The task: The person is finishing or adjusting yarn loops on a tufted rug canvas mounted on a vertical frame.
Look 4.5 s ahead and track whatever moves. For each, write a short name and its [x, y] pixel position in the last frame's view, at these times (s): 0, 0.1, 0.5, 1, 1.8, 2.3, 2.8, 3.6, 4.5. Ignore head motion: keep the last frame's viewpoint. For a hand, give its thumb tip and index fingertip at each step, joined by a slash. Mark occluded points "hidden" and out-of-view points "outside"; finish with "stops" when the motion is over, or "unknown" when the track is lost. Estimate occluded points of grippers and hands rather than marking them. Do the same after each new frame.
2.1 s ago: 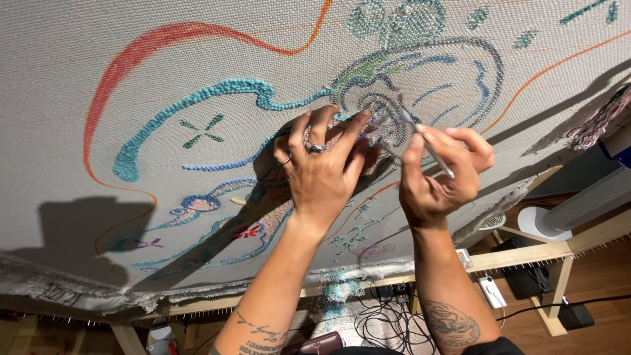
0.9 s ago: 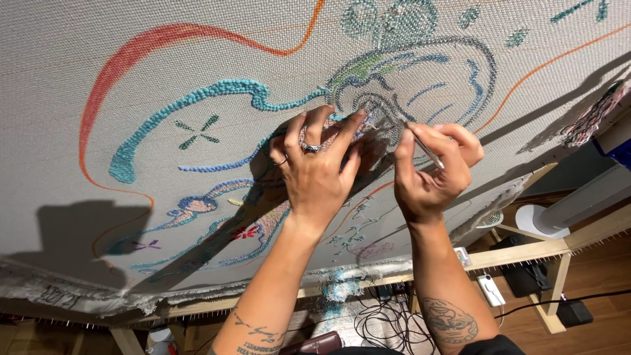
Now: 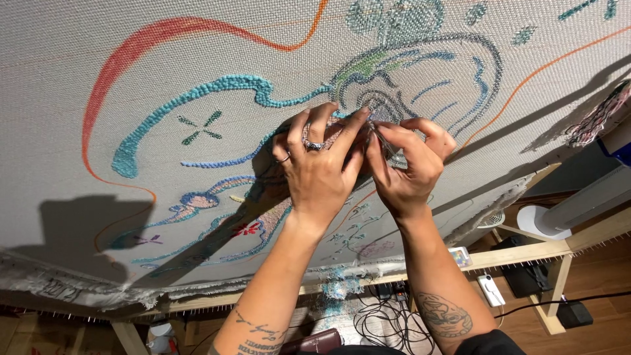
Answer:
metal tweezers: [388, 145] [387, 145] [396, 154] [408, 152] [394, 146] [409, 151] [390, 144] [414, 148] [434, 145]
right hand: [371, 130]/[377, 131] [371, 130]/[375, 130] [381, 138]/[386, 139] [395, 136]/[397, 138] [379, 133]/[385, 134] [391, 134]/[397, 135] [377, 128]/[381, 133] [396, 132]/[405, 131] [410, 127]/[422, 131]

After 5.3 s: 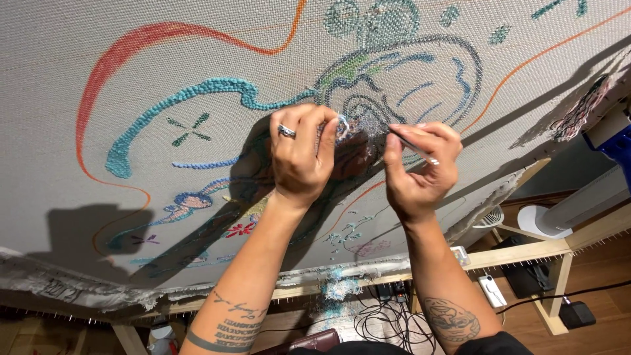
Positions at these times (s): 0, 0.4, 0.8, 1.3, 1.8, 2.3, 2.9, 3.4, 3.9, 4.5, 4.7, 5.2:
metal tweezers: [411, 145] [375, 144] [370, 141] [369, 140] [377, 143] [403, 143] [398, 144] [370, 147] [366, 145] [367, 151] [360, 147] [400, 153]
left hand: [336, 117]/[334, 116] [343, 152]/[339, 149] [346, 130]/[356, 98] [348, 137]/[355, 97] [345, 137]/[353, 97] [344, 132]/[353, 98] [344, 133]/[353, 98] [349, 135]/[355, 100] stops
right hand: [389, 131]/[397, 131] [357, 132]/[365, 132] [356, 127]/[360, 128] [354, 128]/[360, 125] [361, 129]/[366, 131] [387, 129]/[393, 128] [382, 128]/[388, 128] [357, 132]/[358, 134] [353, 138]/[358, 135] [353, 143]/[361, 139] [349, 139]/[351, 135] [391, 139]/[393, 143]

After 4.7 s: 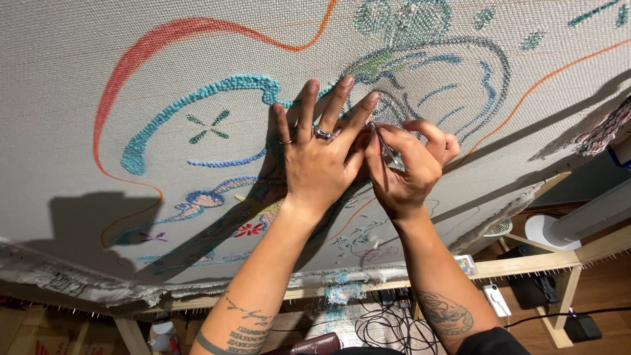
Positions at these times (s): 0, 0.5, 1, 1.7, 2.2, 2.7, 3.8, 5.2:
metal tweezers: [385, 145] [426, 153] [383, 141] [435, 148] [391, 142] [389, 139] [381, 140] [460, 121]
left hand: [372, 133]/[377, 96] [369, 134]/[376, 97] [368, 138]/[376, 95] [365, 138]/[376, 96] [365, 137]/[374, 95] [368, 134]/[375, 94] [372, 133]/[374, 96] [390, 120]/[390, 127]
right hand: [373, 136]/[376, 132] [416, 138]/[419, 142] [372, 132]/[376, 130] [420, 134]/[426, 127] [378, 132]/[382, 130] [378, 132]/[385, 128] [371, 132]/[376, 126] [445, 132]/[453, 117]

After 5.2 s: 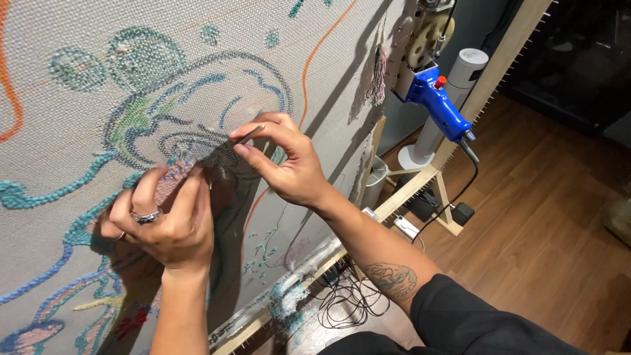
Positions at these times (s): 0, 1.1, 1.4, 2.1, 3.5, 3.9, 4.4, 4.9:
metal tweezers: [244, 138] [201, 198] [218, 196] [203, 203] [199, 204] [222, 188] [192, 206] [193, 206]
left hand: [197, 165]/[199, 173] [190, 202]/[185, 197] [177, 203]/[164, 190] [176, 203]/[156, 186] [178, 203]/[155, 184] [177, 204]/[156, 185] stops
right hand: [240, 154]/[234, 139] [188, 197]/[180, 190] [193, 196]/[197, 191] [182, 201]/[186, 195] [178, 201]/[181, 197] [193, 182]/[198, 173] [174, 208]/[177, 199] [176, 206]/[175, 198]

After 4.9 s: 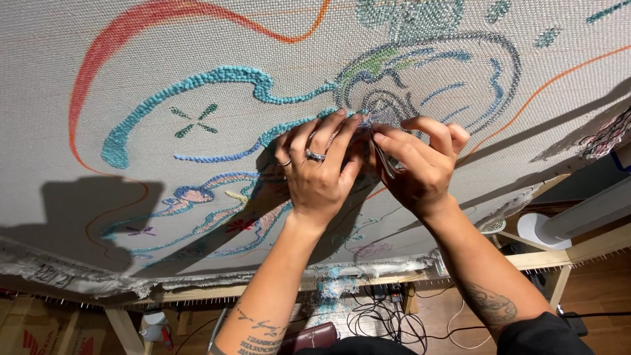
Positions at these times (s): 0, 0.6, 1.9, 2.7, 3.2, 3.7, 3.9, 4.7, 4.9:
metal tweezers: [382, 155] [388, 155] [386, 153] [385, 172] [383, 163] [381, 156] [383, 179] [404, 165] [408, 165]
left hand: [354, 142]/[360, 115] [356, 142]/[359, 116] [355, 142]/[358, 116] [356, 144]/[358, 116] [354, 143]/[357, 117] [352, 142]/[358, 115] [355, 144]/[357, 116] [367, 143]/[366, 121] [369, 139]/[371, 131]
right hand: [370, 145]/[372, 138] [374, 142]/[380, 137] [372, 138]/[377, 134] [366, 159]/[372, 159] [367, 147]/[371, 146] [369, 143]/[374, 141] [366, 165]/[369, 163] [387, 157]/[392, 154] [396, 158]/[399, 155]

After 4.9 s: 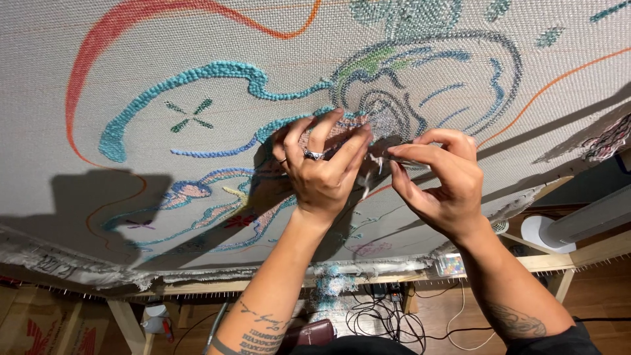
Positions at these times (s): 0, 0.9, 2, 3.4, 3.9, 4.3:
metal tweezers: [404, 164] [376, 157] [372, 163] [376, 185] [375, 172] [373, 164]
left hand: [366, 136]/[368, 129] [363, 168]/[354, 162] stops
right hand: [392, 156]/[396, 153] [366, 145]/[364, 138] [368, 157]/[361, 143] [359, 179]/[361, 168] [361, 166]/[363, 158] [368, 153]/[365, 143]

